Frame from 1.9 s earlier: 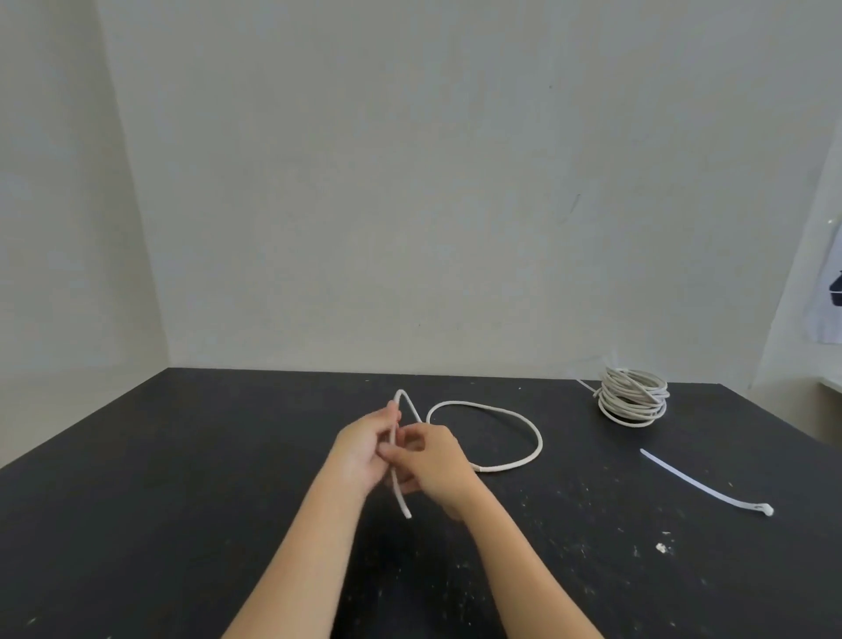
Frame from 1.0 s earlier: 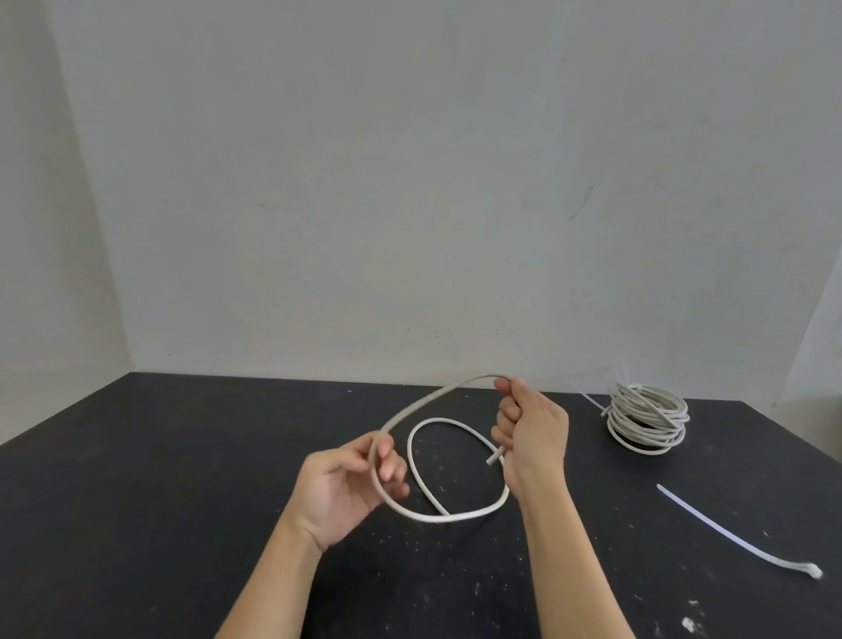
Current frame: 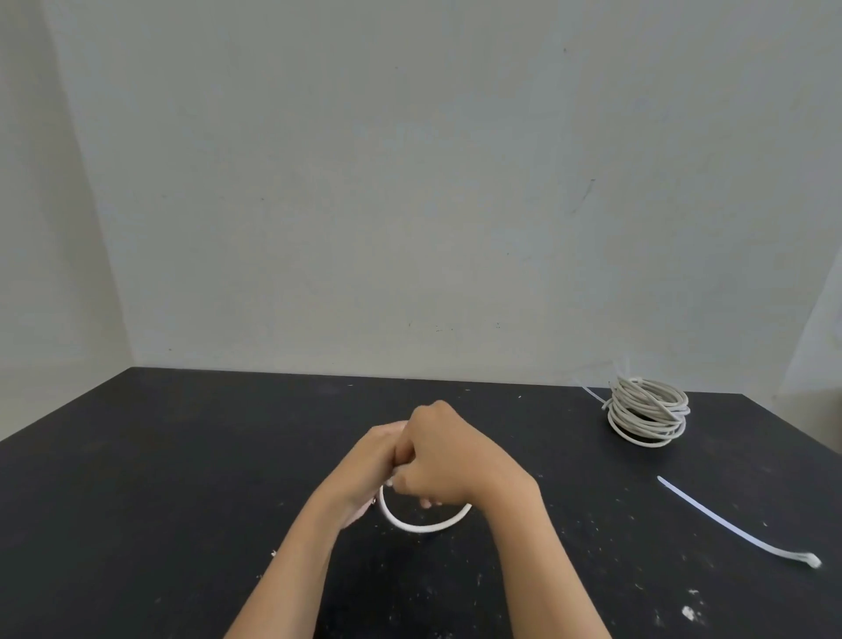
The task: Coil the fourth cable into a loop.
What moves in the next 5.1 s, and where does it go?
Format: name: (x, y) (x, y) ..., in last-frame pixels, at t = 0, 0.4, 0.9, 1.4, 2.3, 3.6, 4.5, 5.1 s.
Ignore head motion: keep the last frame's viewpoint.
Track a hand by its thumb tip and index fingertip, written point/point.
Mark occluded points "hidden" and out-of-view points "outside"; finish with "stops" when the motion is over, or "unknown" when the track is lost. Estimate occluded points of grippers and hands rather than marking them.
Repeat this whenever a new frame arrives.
white cable: (421, 516) (428, 495) (421, 495) (418, 493) (363, 481) (382, 494) (323, 437) (335, 413)
left hand: (414, 442)/(431, 469) (408, 403)/(398, 450) (403, 414)/(395, 438) (406, 401)/(392, 423) (334, 437)/(323, 451) (379, 431)/(361, 446) (286, 423)/(302, 430) (268, 386)/(289, 397)
right hand: (416, 471)/(418, 488) (411, 402)/(406, 427) (428, 414)/(422, 438) (431, 380)/(429, 371) (473, 442)/(480, 453) (392, 403)/(390, 438) (391, 409)/(381, 435) (434, 414)/(437, 402)

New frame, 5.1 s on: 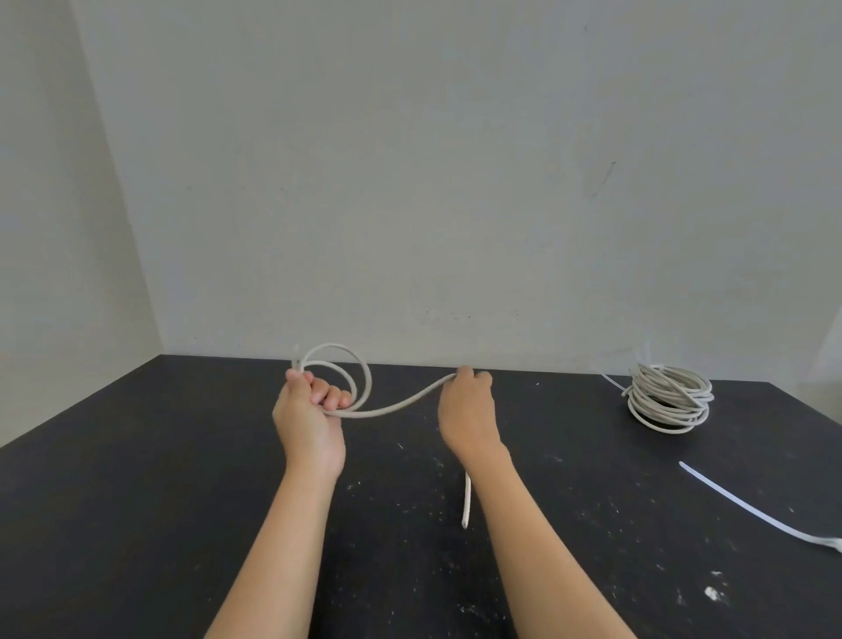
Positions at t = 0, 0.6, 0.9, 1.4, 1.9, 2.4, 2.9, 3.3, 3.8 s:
white cable: (358, 395) (400, 439) (408, 487) (406, 480) (423, 469) (463, 415) (395, 406) (388, 434) (377, 472)
left hand: (294, 368)/(314, 379) (364, 389)/(368, 413) (388, 413)/(384, 441) (392, 405)/(392, 432) (447, 415)/(455, 431) (412, 378)/(402, 392) (390, 408)/(419, 402) (377, 373)/(403, 417) (388, 410)/(355, 432)
right hand: (454, 397)/(456, 386) (412, 373)/(404, 379) (403, 399)/(399, 434) (417, 394)/(426, 424) (434, 384)/(432, 399) (513, 357)/(483, 380) (431, 335)/(428, 371) (396, 380)/(391, 417) (400, 410)/(371, 404)

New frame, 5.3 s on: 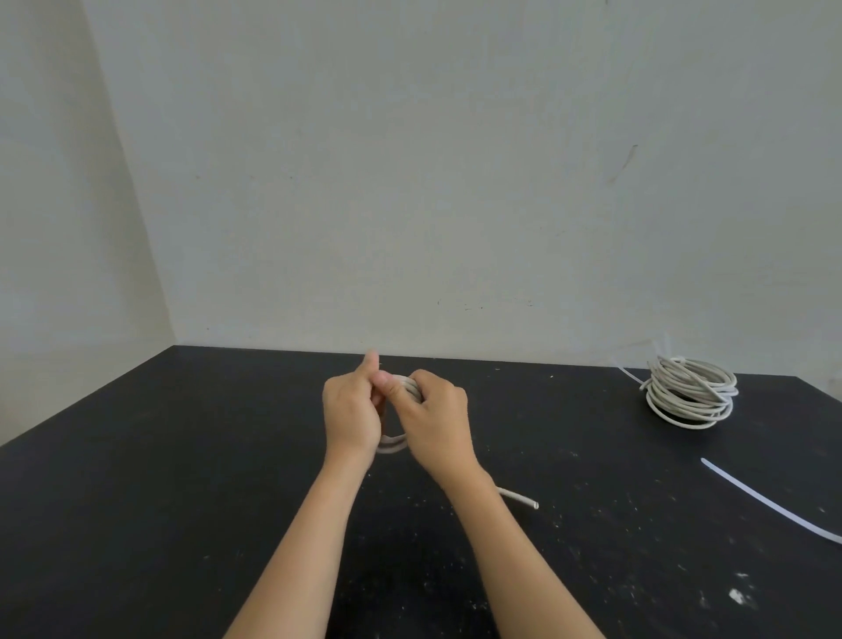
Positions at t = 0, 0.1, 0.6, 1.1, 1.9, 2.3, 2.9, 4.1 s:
white cable: (395, 416) (402, 419) (466, 366) (408, 440) (386, 461) (393, 426) (408, 415) (482, 475)
left hand: (366, 349)/(378, 402) (366, 343)/(398, 389) (421, 386)/(482, 432) (392, 396)/(418, 422) (387, 391)/(376, 435) (378, 377)/(371, 411) (385, 371)/(386, 406) (474, 428)/(470, 456)
right hand: (368, 375)/(403, 410) (380, 371)/(414, 408) (504, 321)/(490, 373) (414, 386)/(425, 419) (408, 397)/(412, 399) (427, 390)/(399, 406) (445, 384)/(427, 386) (607, 429)/(606, 427)

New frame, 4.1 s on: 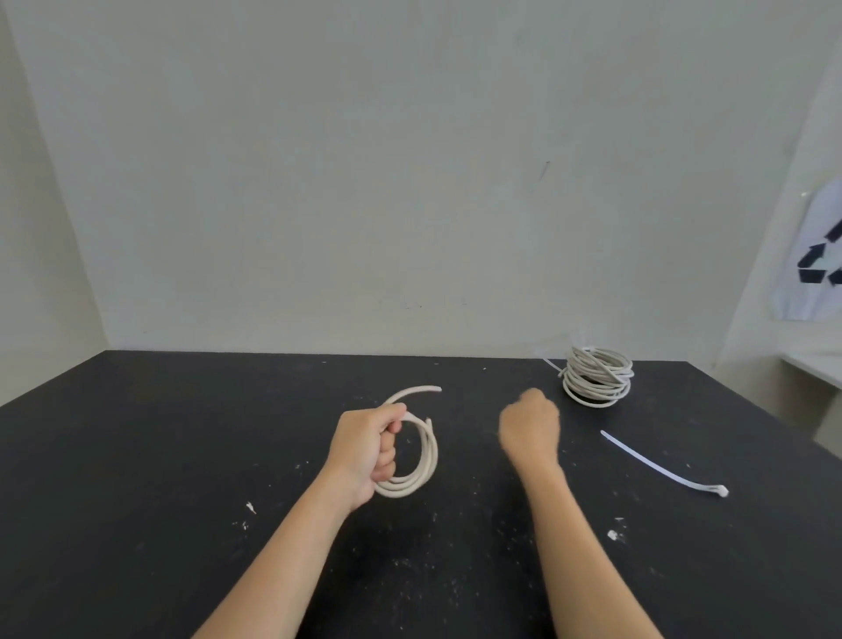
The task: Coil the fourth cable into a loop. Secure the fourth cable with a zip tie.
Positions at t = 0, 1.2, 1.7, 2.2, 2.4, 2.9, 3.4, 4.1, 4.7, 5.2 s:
white cable: (405, 451) (362, 464) (360, 451) (340, 451) (313, 446) (351, 448) (345, 455) (349, 455) (335, 436) (324, 421)
white zip tie: (663, 470) (449, 398) (406, 391) (397, 411) (372, 420) (346, 422) (333, 428) (348, 399) (369, 424) (367, 422)
left hand: (400, 410)/(394, 433) (340, 424)/(333, 458) (337, 415)/(336, 445) (315, 415)/(312, 442) (283, 415)/(285, 442) (334, 410)/(334, 447) (318, 413)/(325, 405) (319, 392)/(348, 397) (349, 405)/(359, 414) (337, 407)/(340, 418)
right hand: (519, 408)/(521, 407) (464, 412)/(457, 426) (365, 406)/(375, 378) (398, 401)/(400, 417) (382, 424)/(376, 429) (348, 432)/(351, 432) (344, 437)/(348, 429) (374, 394)/(374, 373) (370, 391)/(366, 377) (371, 399)/(366, 386)

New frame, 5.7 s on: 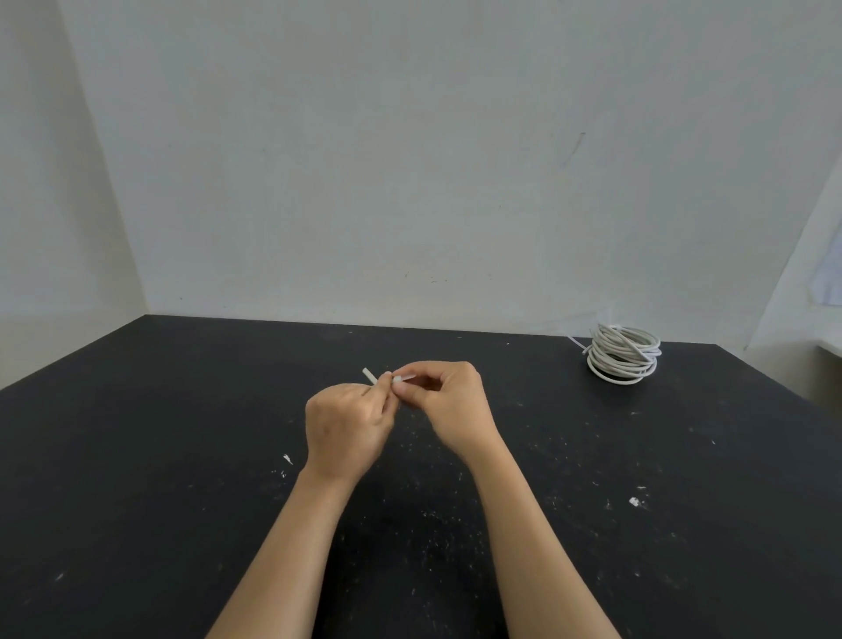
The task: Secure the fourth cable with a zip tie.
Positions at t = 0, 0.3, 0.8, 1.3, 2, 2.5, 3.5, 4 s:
white cable: (368, 382) (369, 381) (400, 428) (403, 428) (416, 418) (390, 426) (611, 312) (628, 334)
white zip tie: (397, 382) (396, 383) (419, 395) (415, 397) (442, 377) (369, 364) (600, 286) (623, 306)
left hand: (390, 380)/(387, 383) (387, 377)/(384, 381) (423, 389)/(413, 368) (412, 391)/(420, 381) (422, 396)/(425, 412) (371, 380)/(383, 393) (573, 316)/(590, 311) (609, 314)/(608, 331)
right hand: (395, 382)/(388, 377) (402, 369)/(396, 398) (422, 381)/(434, 397) (421, 385)/(429, 402) (473, 355)/(492, 358) (418, 359)/(426, 367) (636, 317)/(631, 307) (657, 334)/(652, 342)

